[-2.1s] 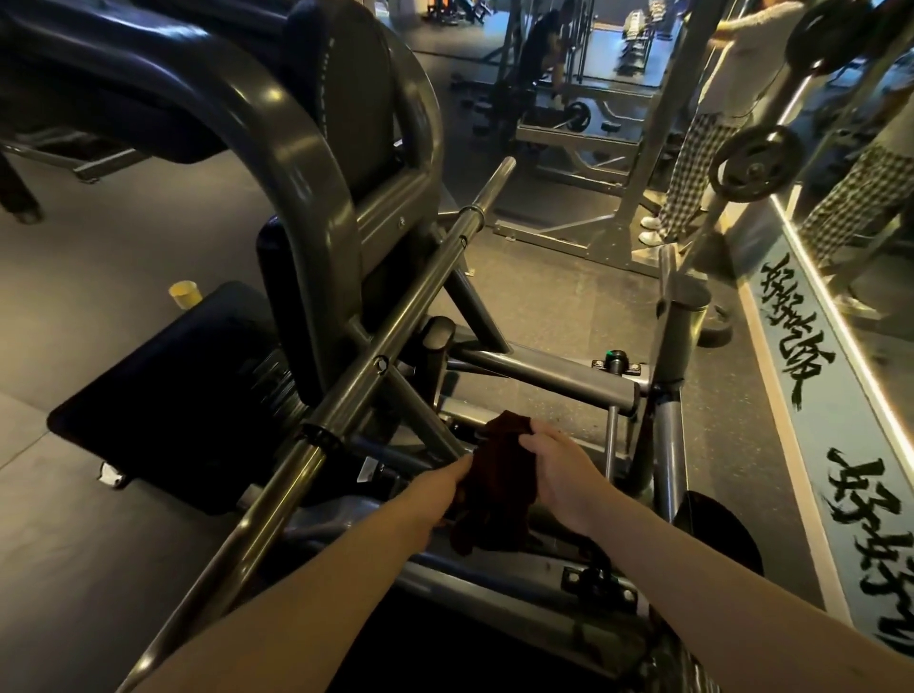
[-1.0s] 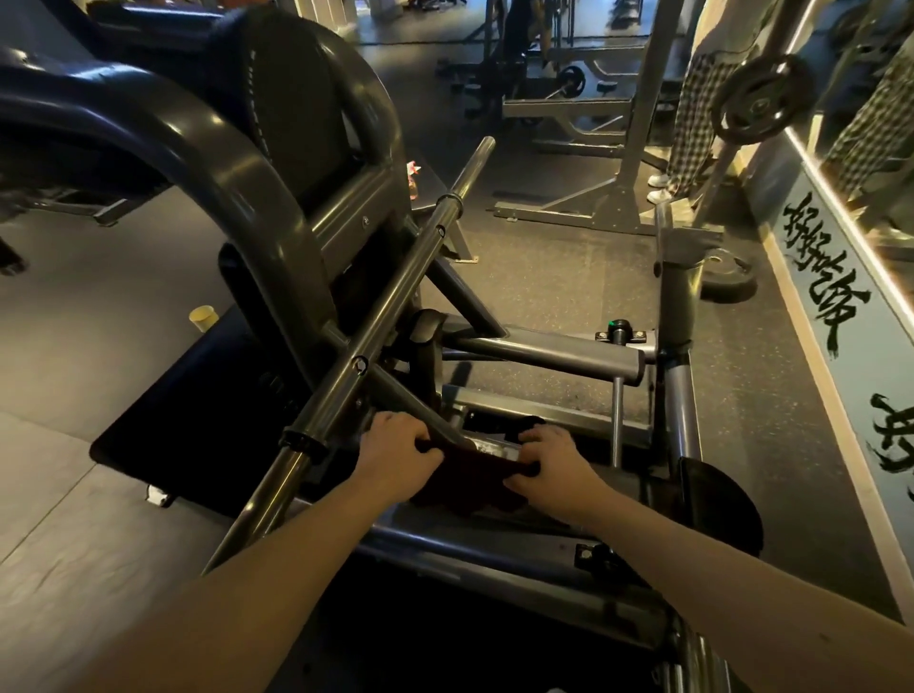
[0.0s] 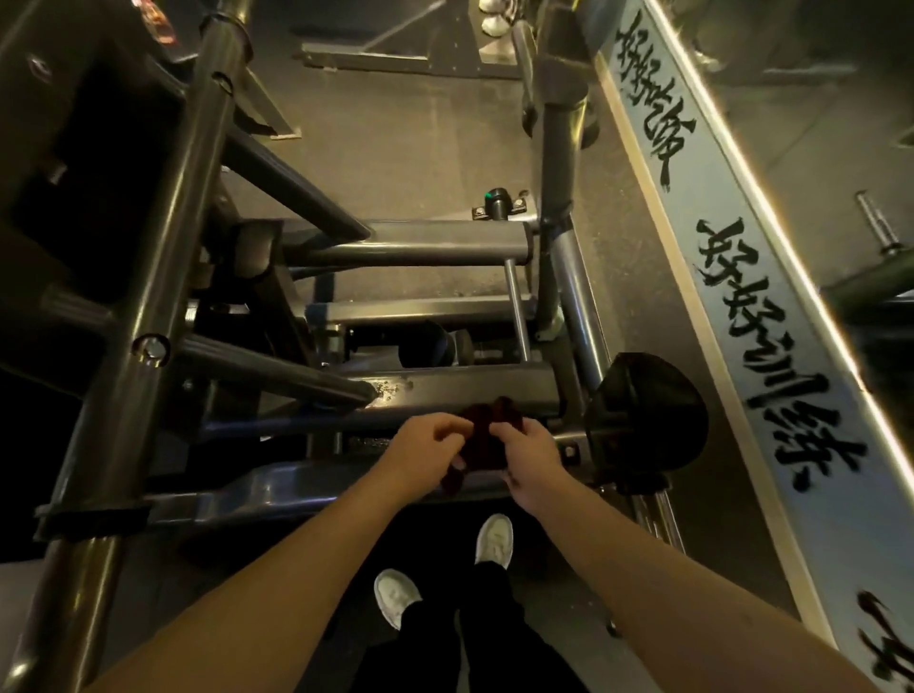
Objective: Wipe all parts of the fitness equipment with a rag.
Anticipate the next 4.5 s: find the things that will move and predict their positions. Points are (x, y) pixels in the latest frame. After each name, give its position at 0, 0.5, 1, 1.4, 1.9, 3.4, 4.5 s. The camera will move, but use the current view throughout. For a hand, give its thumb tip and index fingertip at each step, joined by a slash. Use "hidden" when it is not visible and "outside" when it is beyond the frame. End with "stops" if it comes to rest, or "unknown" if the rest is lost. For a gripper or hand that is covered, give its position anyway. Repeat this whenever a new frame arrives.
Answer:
dark red rag: (484, 437) (507, 381) (459, 381) (481, 379) (534, 382) (391, 378) (504, 381)
left hand: (454, 439)/(471, 429) (410, 412)/(398, 374) (400, 416)/(394, 369) (402, 415)/(395, 369) (402, 412)/(394, 368) (330, 391)/(327, 365) (330, 390)/(328, 367)
right hand: (491, 426)/(495, 423) (487, 409)/(497, 377) (445, 399)/(445, 366) (456, 396)/(470, 366) (510, 386)/(531, 366) (370, 407)/(369, 373) (479, 387)/(494, 367)

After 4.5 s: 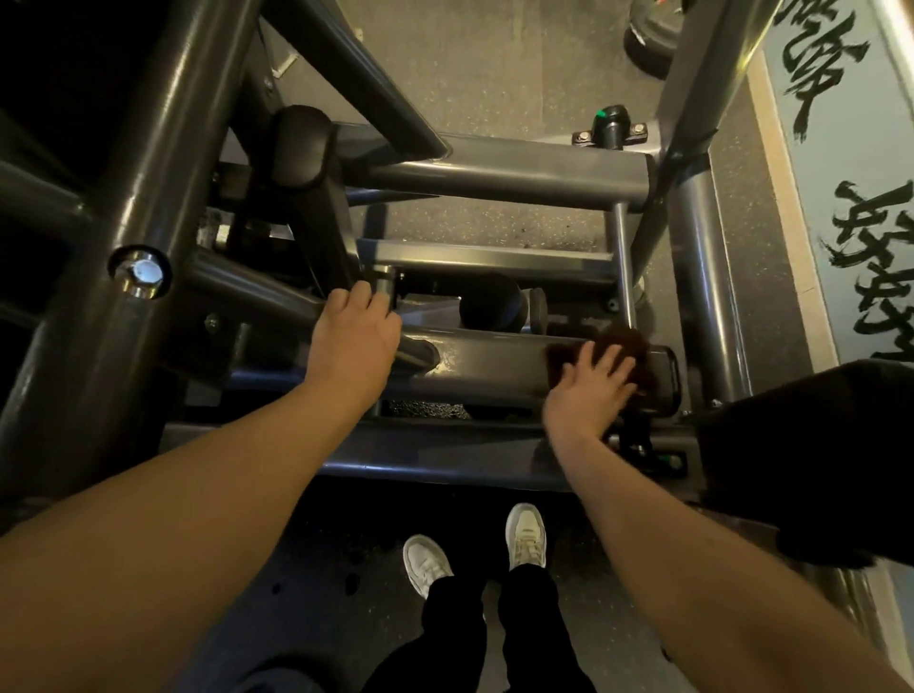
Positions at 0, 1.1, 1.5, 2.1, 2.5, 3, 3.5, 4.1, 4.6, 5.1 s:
dark red rag: (606, 363) (445, 343) (423, 337) (404, 372) (261, 337) (374, 359) (331, 344) (289, 356) (272, 348) (283, 353)
left hand: (386, 350)/(385, 319) (373, 354)/(333, 344) (372, 352)/(333, 338) (418, 388)/(389, 373) (279, 327)/(269, 322) (384, 342)/(358, 349) (350, 314)/(306, 329) (304, 365)/(294, 359) (282, 371)/(275, 361) (283, 356)/(273, 337)
right hand: (571, 367)/(592, 342) (456, 391)/(440, 350) (435, 363)/(422, 327) (420, 353)/(393, 368) (452, 380)/(455, 339) (432, 377)/(430, 345) (432, 380)/(435, 346) (439, 382)/(434, 344) stops

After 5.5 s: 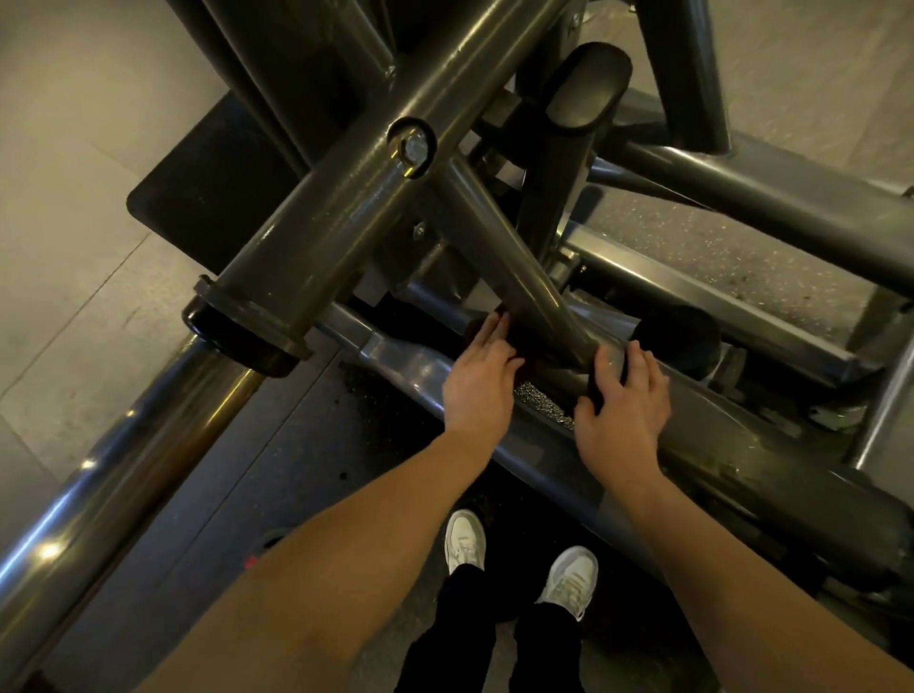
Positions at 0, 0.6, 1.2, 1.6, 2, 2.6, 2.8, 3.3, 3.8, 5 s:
dark red rag: (493, 336) (619, 381) (585, 319) (539, 272) (517, 181) (538, 104) (472, 24) outside (325, 145) (295, 163)
left hand: (515, 359)/(517, 357) (600, 381)/(612, 364) (518, 273)/(498, 268) (515, 273)/(512, 276) (520, 265)/(526, 258) (527, 189)/(516, 148) (366, 99)/(357, 81) (311, 221)/(306, 177) (234, 262)/(243, 245) (91, 471)/(114, 432)
right hand: (583, 399)/(605, 347) (632, 372)/(616, 353) (606, 338)/(591, 326) (561, 273)/(547, 279) (534, 186)/(514, 189) (592, 44)/(556, 64) outside outside (326, 141)/(343, 137) (281, 175)/(290, 161)

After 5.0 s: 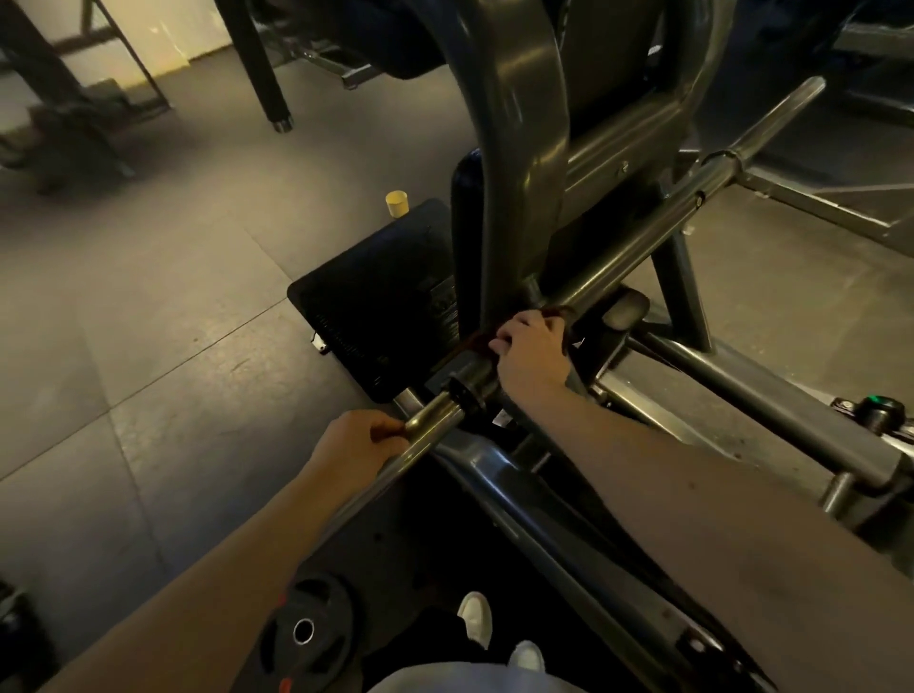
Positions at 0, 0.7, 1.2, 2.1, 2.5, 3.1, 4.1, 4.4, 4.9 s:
dark red rag: (503, 337) (457, 385) (351, 468) (272, 553) (264, 559) (287, 538) (220, 586) (226, 604) (219, 638)
left hand: (403, 442)/(408, 429) (371, 471)/(376, 463) (286, 542)/(302, 524) (176, 638)/(184, 622) (139, 671)/(135, 657) (136, 681)/(133, 670) (166, 642)/(161, 632) (155, 652)/(157, 643) (141, 666)/(147, 650)
right hand: (498, 342)/(499, 335) (443, 403)/(438, 400) (330, 497)/(325, 500) (232, 591)/(226, 560) (225, 591)/(224, 555) (243, 565)/(253, 537) (219, 612)/(211, 598) (207, 635)/(252, 588) (199, 626)/(228, 612)

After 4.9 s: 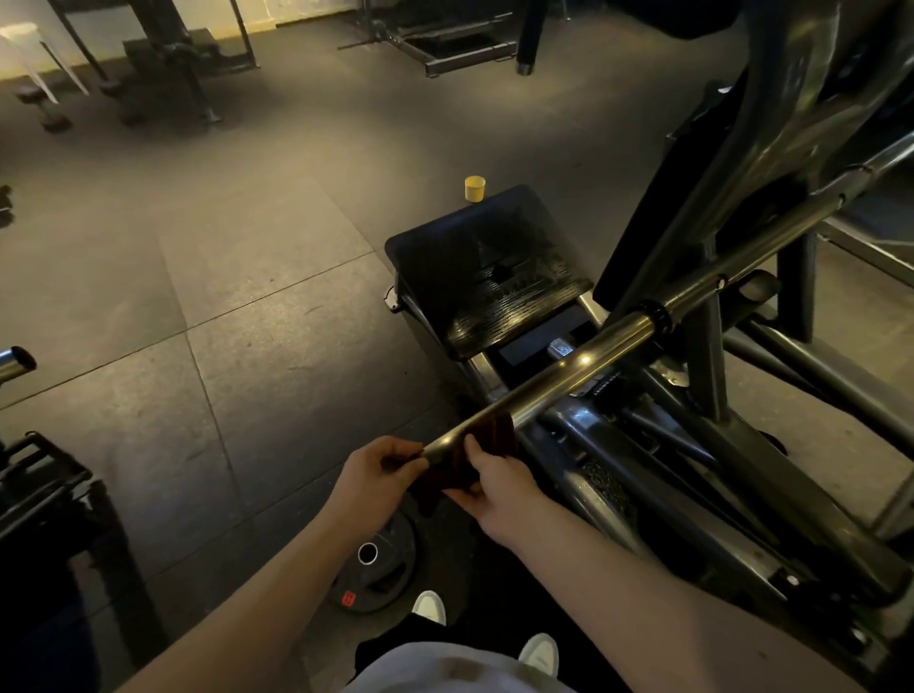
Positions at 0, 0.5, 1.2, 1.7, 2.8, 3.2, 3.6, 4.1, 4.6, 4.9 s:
dark red rag: (468, 457) (537, 399) (470, 414) (441, 435) (628, 328) (602, 343) (596, 353) (517, 410) (525, 408) (516, 391)
left hand: (421, 460)/(425, 450) (421, 460)/(423, 449) (422, 462)/(410, 462) (421, 462)/(411, 463) (518, 409)/(525, 398) (549, 391)/(561, 378) (531, 394)/(540, 384) (464, 420)/(466, 423) (441, 434)/(437, 445) (423, 447)/(421, 452)
right hand: (462, 440)/(465, 444) (526, 391)/(532, 399) (489, 413)/(458, 395) (453, 439)/(439, 441) (603, 342)/(599, 339) (599, 339)/(622, 321) (587, 354)/(628, 338) (501, 412)/(553, 401) (510, 392)/(538, 393) (522, 391)/(527, 365)

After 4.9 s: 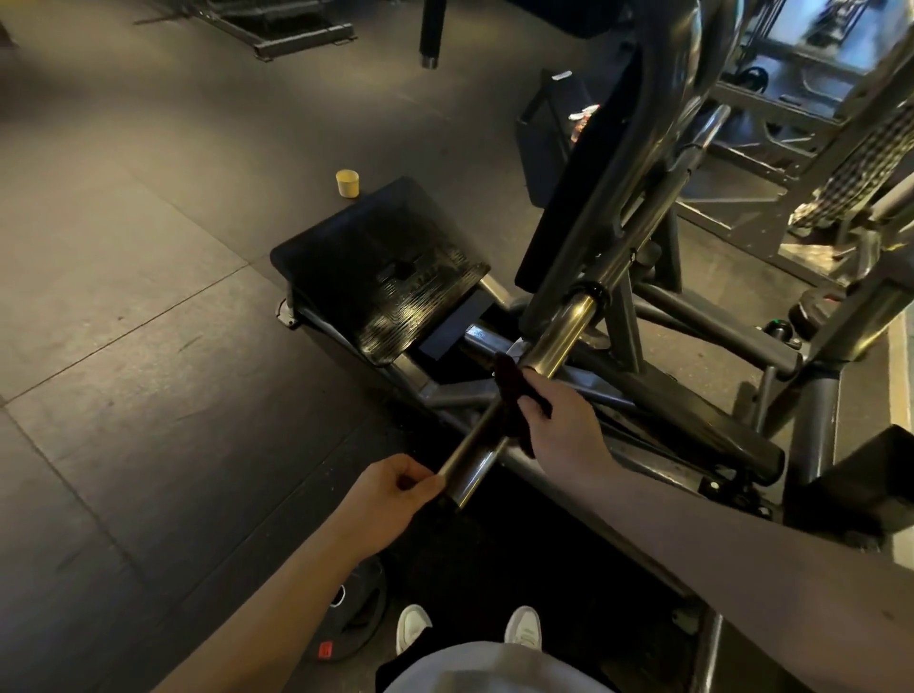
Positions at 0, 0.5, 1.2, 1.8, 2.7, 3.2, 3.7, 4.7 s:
dark red rag: (517, 396) (436, 460) (510, 361) (584, 446) (829, 586) outside (864, 645) (865, 553)
left hand: (437, 477)/(435, 483) (436, 485)/(429, 491) (459, 470)/(470, 447) (555, 441)/(562, 422) (813, 558)/(802, 555) outside (858, 669)/(849, 620) outside/(852, 670)
right hand: (525, 394)/(519, 368) (436, 436)/(428, 441) (519, 350)/(507, 351) (610, 429)/(595, 425) (868, 566)/(831, 549) outside (874, 661)/(899, 635) (878, 551)/(858, 564)

